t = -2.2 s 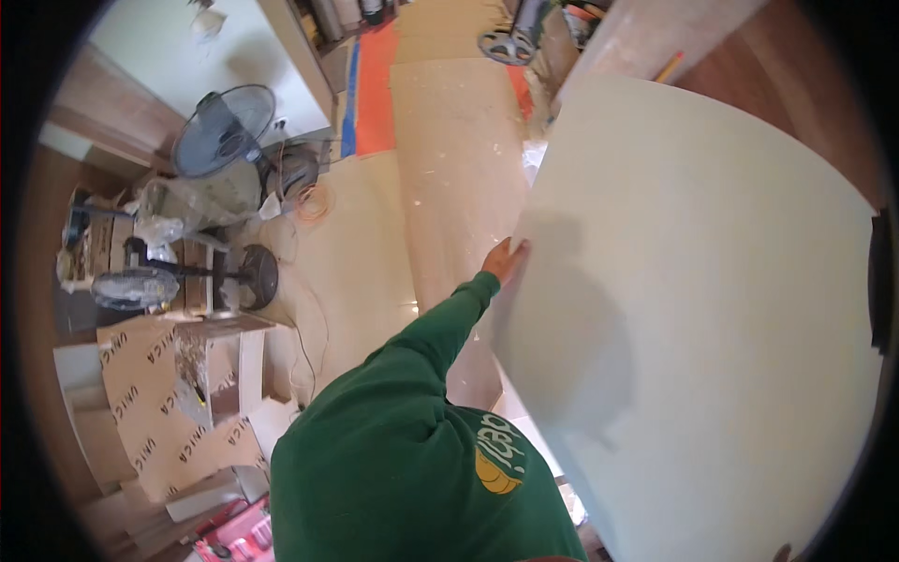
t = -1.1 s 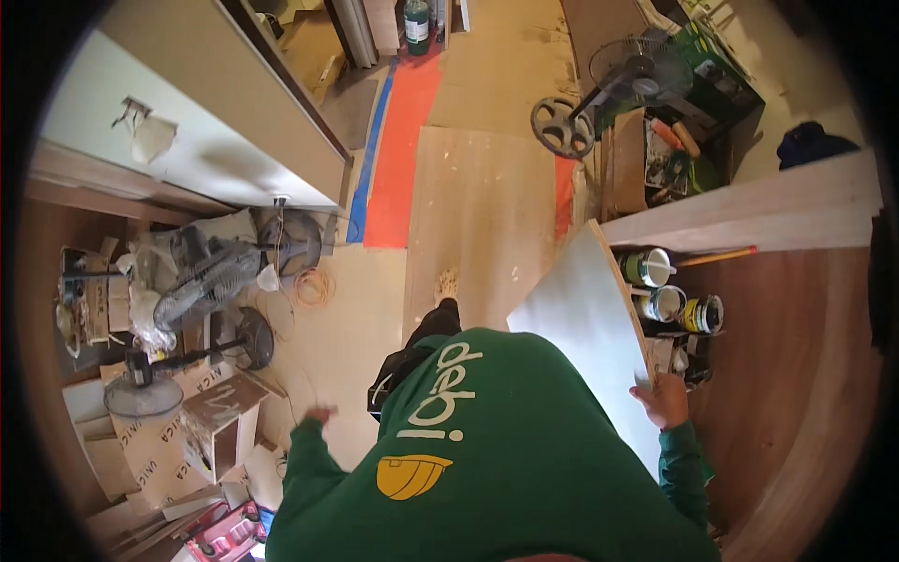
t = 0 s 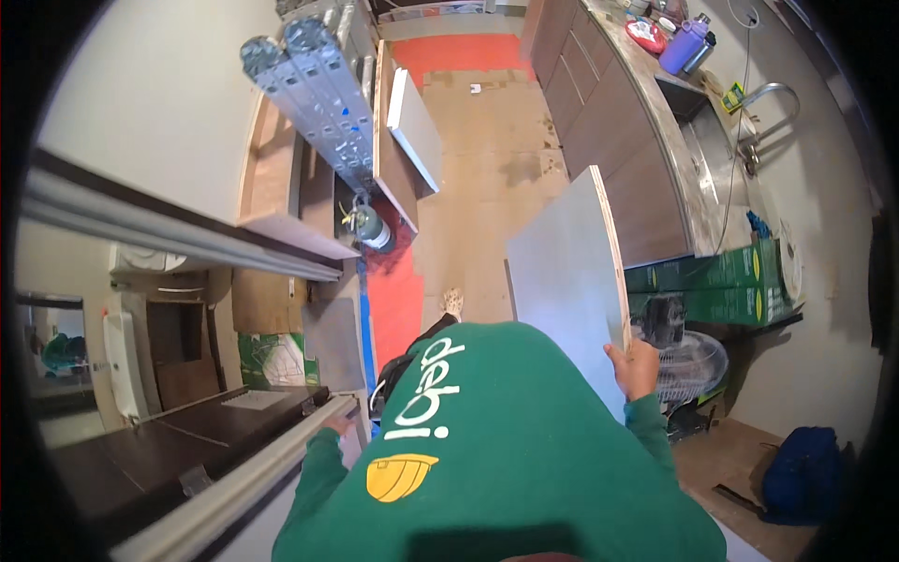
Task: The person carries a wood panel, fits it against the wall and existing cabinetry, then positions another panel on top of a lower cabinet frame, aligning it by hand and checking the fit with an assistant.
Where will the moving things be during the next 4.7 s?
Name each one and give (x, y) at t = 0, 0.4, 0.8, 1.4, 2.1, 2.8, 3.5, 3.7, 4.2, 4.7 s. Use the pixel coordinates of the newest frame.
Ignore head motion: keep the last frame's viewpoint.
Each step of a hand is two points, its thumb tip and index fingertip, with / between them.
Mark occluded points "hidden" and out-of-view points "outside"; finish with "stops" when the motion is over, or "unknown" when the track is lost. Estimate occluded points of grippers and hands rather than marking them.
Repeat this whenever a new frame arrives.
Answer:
white laminated panel: (569, 274) (576, 143) (532, 23) outside outside outside outside stops
left hand: (357, 425)/(353, 420) (393, 142)/(387, 139) (468, 14)/outside outside outside outside outside outside outside outside
right hand: (608, 349)/(618, 347) (616, 190)/(627, 196) (564, 46)/(578, 52) outside outside outside outside outside outside outside

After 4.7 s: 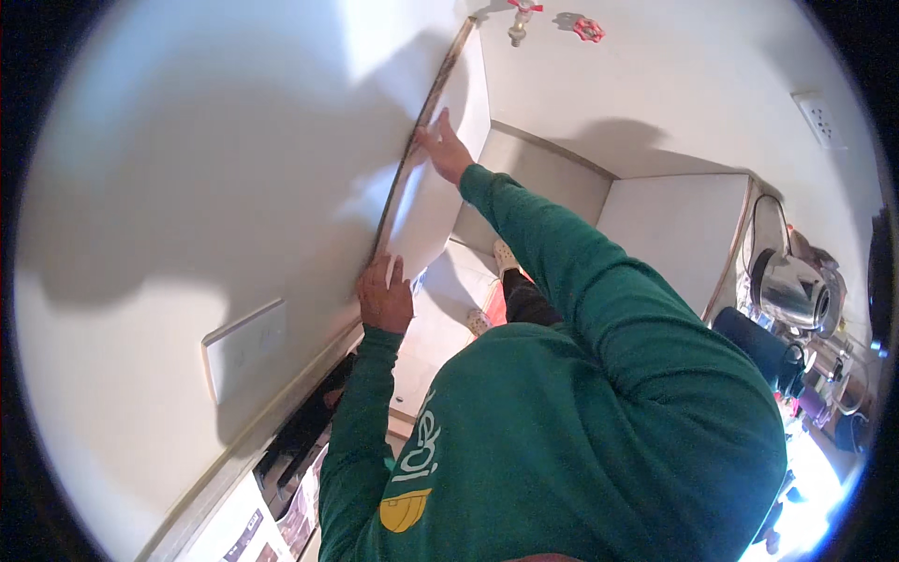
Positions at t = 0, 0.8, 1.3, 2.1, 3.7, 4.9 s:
white laminated panel: (433, 183) (450, 164) (443, 193) (433, 206) (445, 194) (422, 196)
left hand: (404, 278)/(397, 251) (425, 230)/(425, 191) (418, 220)/(427, 188) (401, 207)/(409, 180) (409, 211)/(425, 183) (478, 314)/(466, 299)
right hand: (417, 127)/(451, 106) (463, 241)/(483, 213) (565, 395)/(573, 391) (592, 405)/(602, 394) (605, 415)/(628, 409) (559, 365)/(583, 337)

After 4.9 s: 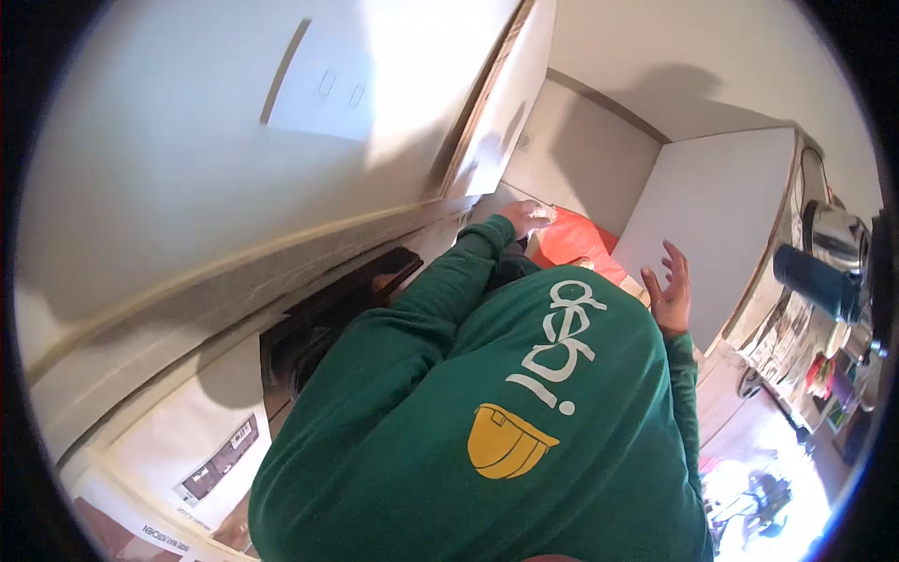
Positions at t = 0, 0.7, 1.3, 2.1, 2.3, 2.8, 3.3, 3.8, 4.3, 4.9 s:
white laminated panel: (503, 98) (499, 118) (531, 78) (536, 54) (536, 57) (543, 77) (553, 66) (667, 144) stops
left hand: (550, 224)/(535, 213) (469, 182)/(444, 173) (453, 174)/(433, 180) (493, 169)/(464, 148) (499, 152)/(473, 123) (491, 140)/(474, 118) (501, 145)/(484, 120) (674, 279)/(694, 267) (637, 495)/(646, 515) (674, 547)/outside
right hand: (645, 268)/(668, 242) (481, 90)/(520, 74) (470, 97)/(512, 64) (462, 93)/(504, 67) (482, 87)/(518, 64) (588, 226)/(595, 218) (621, 231)/(626, 226) (612, 292)/(614, 290) (557, 378)/(564, 380) (598, 417)/(593, 417)

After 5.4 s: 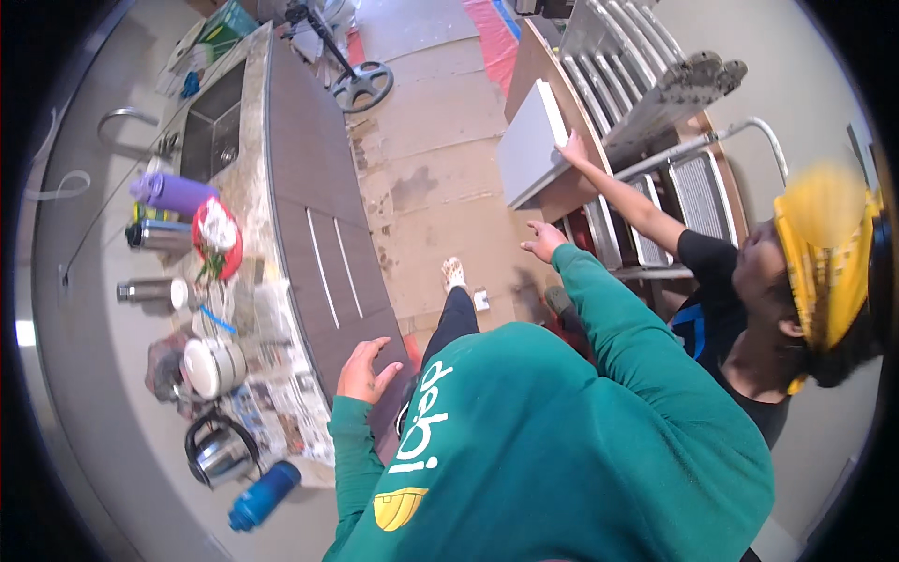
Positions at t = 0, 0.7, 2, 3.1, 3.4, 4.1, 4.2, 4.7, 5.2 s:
left hand: (397, 364)/(384, 337) (358, 183)/(353, 170) (406, 88)/(421, 86) (401, 113)/(419, 110) (398, 113)/(416, 109) (394, 116)/(413, 112) (400, 124)/(418, 121) (556, 228)/(569, 222) (580, 233)/(588, 228)
right hand: (522, 243)/(530, 222) (531, 107)/(546, 96) (522, 252)/(516, 262) (542, 263)/(539, 264) (544, 261)/(541, 262) (554, 254)/(562, 264) (556, 260)/(569, 267) (580, 259)/(598, 259) (586, 251)/(597, 253)

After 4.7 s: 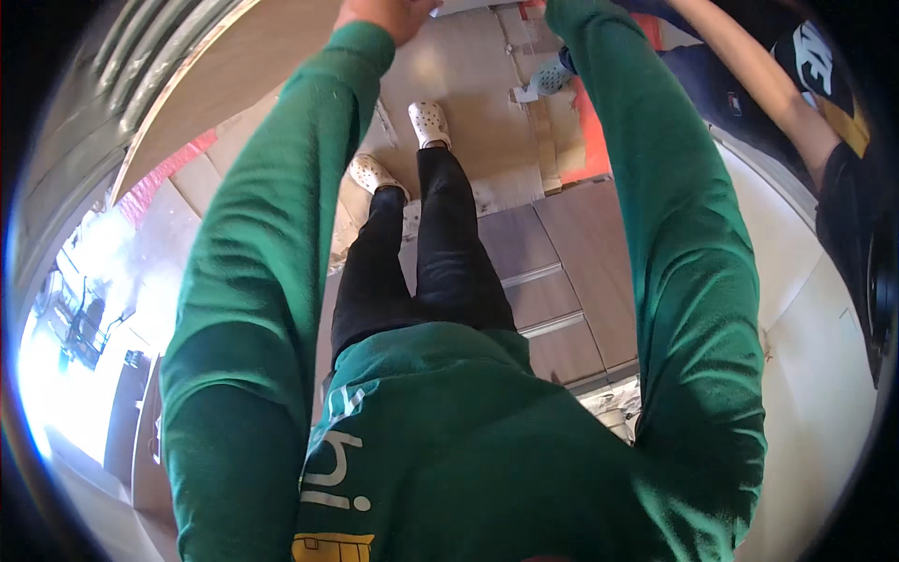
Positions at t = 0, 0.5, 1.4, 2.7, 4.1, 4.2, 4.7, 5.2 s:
brown plywood panel with one white face: (225, 77) (225, 77) (225, 77) (225, 77) (225, 77) (225, 77) (224, 88) (288, 143)
left hand: (437, 6)/outside outside outside outside (284, 297)/(276, 288) (281, 298)/(275, 289) (317, 359)/(313, 353) (305, 355)/(303, 347)
right hand: outside outside outside outside (299, 30)/(291, 3) (226, 90)/(207, 65) (216, 84)/(194, 64) (312, 170)/(321, 162)

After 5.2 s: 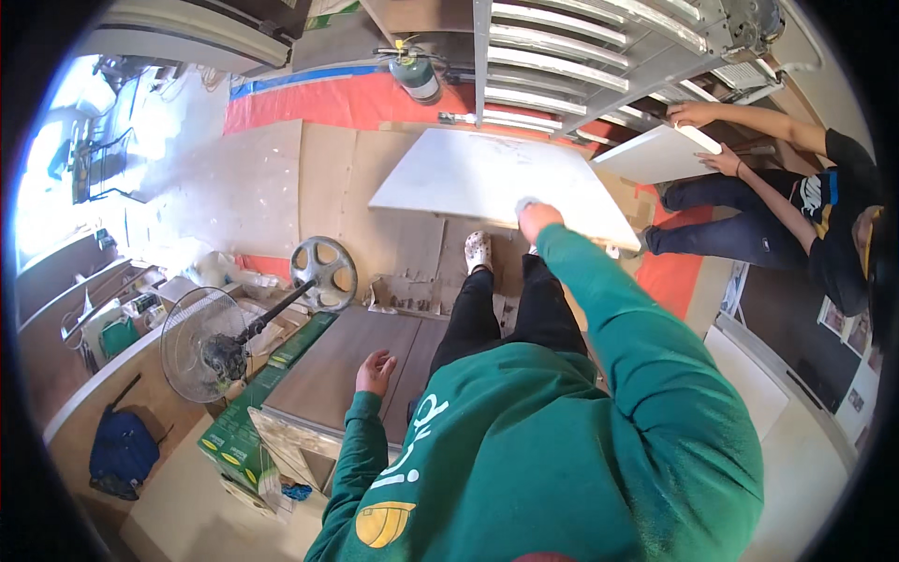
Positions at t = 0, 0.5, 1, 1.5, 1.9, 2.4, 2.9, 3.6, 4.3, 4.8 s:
brown plywood panel with one white face: (494, 185) (502, 192) (513, 156) (602, 243) (676, 334) (732, 351) (810, 361) (848, 419) (811, 407) (794, 437)
left hand: (394, 360)/(386, 354) (382, 377)/(374, 371) (377, 327)/(370, 318) (407, 246)/(400, 223) (520, 259)/(518, 213) (648, 271)/(669, 225) (804, 333)/(806, 322) unknown
right hand: (528, 217)/(530, 216) (526, 226)/(528, 226) (589, 193)/(601, 181) (678, 333)/(699, 323) (712, 375)/(722, 365) (759, 399)/(762, 396) (814, 460)/(817, 459) (796, 501)/(791, 505) (734, 421)/(738, 411) (728, 439)/(730, 430)

